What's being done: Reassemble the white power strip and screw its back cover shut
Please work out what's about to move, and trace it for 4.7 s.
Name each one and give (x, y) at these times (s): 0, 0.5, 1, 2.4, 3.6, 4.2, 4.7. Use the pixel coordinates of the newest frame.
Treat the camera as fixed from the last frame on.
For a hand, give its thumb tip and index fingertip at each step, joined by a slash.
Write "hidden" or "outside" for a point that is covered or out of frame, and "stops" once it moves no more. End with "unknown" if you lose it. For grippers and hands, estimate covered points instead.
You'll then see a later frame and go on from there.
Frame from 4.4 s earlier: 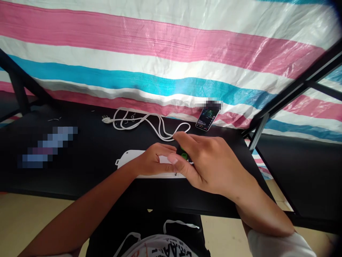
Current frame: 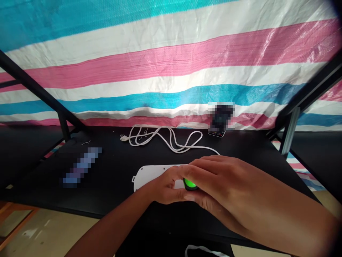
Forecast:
green and black screwdriver: (190, 183) (189, 177) (189, 176) (192, 170) (189, 173) (191, 174) (193, 170)
left hand: (195, 202)/(200, 189) (194, 196)/(198, 187) (195, 195)/(200, 182) (196, 192)/(197, 183) (197, 193)/(199, 181) (197, 191)/(201, 182) (198, 190)/(198, 176)
right hand: (193, 194)/(183, 188) (190, 189)/(183, 182) (186, 186)/(184, 182) (187, 185)/(189, 174) (192, 186)/(180, 178) (189, 187)/(184, 178) (186, 181)/(192, 176)

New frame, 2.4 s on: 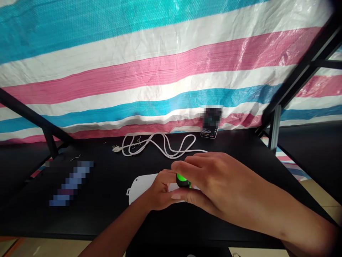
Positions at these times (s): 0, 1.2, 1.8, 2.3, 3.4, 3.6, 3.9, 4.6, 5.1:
green and black screwdriver: (182, 180) (180, 184) (182, 184) (184, 179) (183, 183) (184, 184) (185, 184) (187, 187) (190, 196)
left hand: (190, 201)/(191, 190) (191, 201)/(192, 188) (191, 199)/(194, 189) (193, 197)/(191, 183) (190, 203)/(193, 188) (192, 201)/(192, 192) (191, 199)/(191, 184) (193, 200)/(197, 182) (194, 203)/(195, 196)
right hand: (177, 197)/(180, 183) (183, 197)/(171, 190) (180, 198)/(175, 189) (176, 192)/(184, 185) (181, 197)/(182, 190) (180, 200)/(181, 188) (182, 198)/(179, 185) (187, 199)/(182, 198) (195, 209)/(181, 205)

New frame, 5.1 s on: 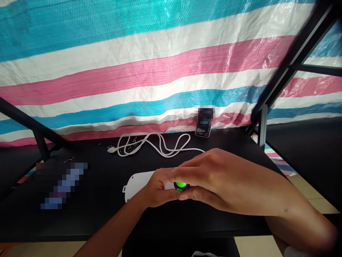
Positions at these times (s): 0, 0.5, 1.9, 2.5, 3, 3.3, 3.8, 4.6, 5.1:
green and black screwdriver: (181, 186) (183, 172) (204, 167) (202, 171) (205, 175) (198, 173) (206, 177) (206, 178) (207, 180)
white power strip: (162, 186) (166, 177) (172, 180) (172, 179) (172, 180) (171, 180) (171, 180) (170, 181) (168, 182)
left hand: (187, 196)/(188, 190) (164, 194)/(162, 162) (168, 195)/(164, 166) (169, 195)/(164, 166) (168, 195)/(164, 166) (169, 195)/(164, 166) (169, 197)/(164, 166) (154, 197)/(151, 166) (151, 200)/(147, 169)
right hand: (185, 198)/(173, 195) (182, 185)/(177, 171) (207, 160)/(199, 156) (210, 165)/(200, 161) (205, 172)/(208, 161) (204, 171)/(200, 161) (197, 176)/(211, 160) (203, 177)/(207, 165) (214, 185)/(208, 169)

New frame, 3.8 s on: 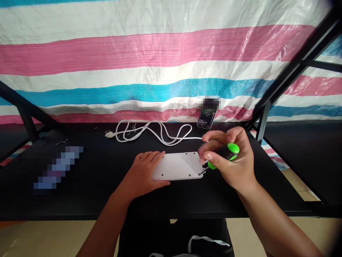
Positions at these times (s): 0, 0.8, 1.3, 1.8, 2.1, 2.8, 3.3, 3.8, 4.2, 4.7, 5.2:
green and black screwdriver: (219, 158) (218, 160) (220, 161) (212, 161) (214, 161) (207, 160) (207, 160) (208, 158) (207, 156) (224, 152) (181, 139)
left hand: (169, 182)/(165, 153) (155, 182)/(152, 153) (152, 184)/(148, 155) (153, 184)/(149, 155) (153, 184)/(149, 154) (152, 184)/(148, 155) (153, 184)/(148, 155) (153, 185)/(149, 155) (155, 184)/(149, 155) (157, 185)/(150, 155) (160, 189)/(153, 157)
right hand: (209, 158)/(225, 143) (215, 159)/(219, 148) (229, 165)/(221, 152) (226, 151)/(210, 141) (217, 160)/(219, 145) (225, 150)/(206, 151) (224, 149)/(204, 148) (218, 149)/(203, 150) (217, 147)/(205, 146) (245, 137)/(225, 139) (193, 102)/(183, 131)

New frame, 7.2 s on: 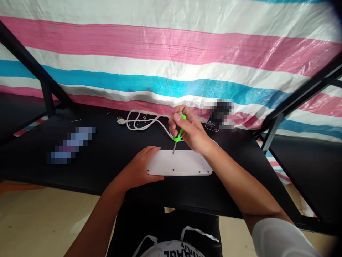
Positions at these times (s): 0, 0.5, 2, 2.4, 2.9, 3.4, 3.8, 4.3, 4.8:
green and black screwdriver: (179, 130) (177, 131) (185, 136) (184, 135) (184, 132) (179, 131) (178, 134) (182, 133) (181, 133)
right hand: (175, 115)/(175, 118) (174, 118)/(171, 123) (176, 120)/(183, 135) (174, 121)/(181, 134) (179, 112)/(170, 118) (170, 119)/(174, 120) (166, 129)/(168, 124) (167, 123)/(174, 120) (166, 126)/(174, 120)

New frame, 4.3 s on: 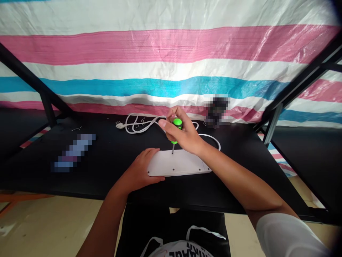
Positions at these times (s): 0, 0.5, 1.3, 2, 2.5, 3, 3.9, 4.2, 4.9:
right hand: (159, 124)/(168, 120) (159, 127)/(167, 120) (161, 125)/(159, 123) (165, 122)/(159, 120) (161, 130)/(165, 125) (164, 125)/(168, 128) stops

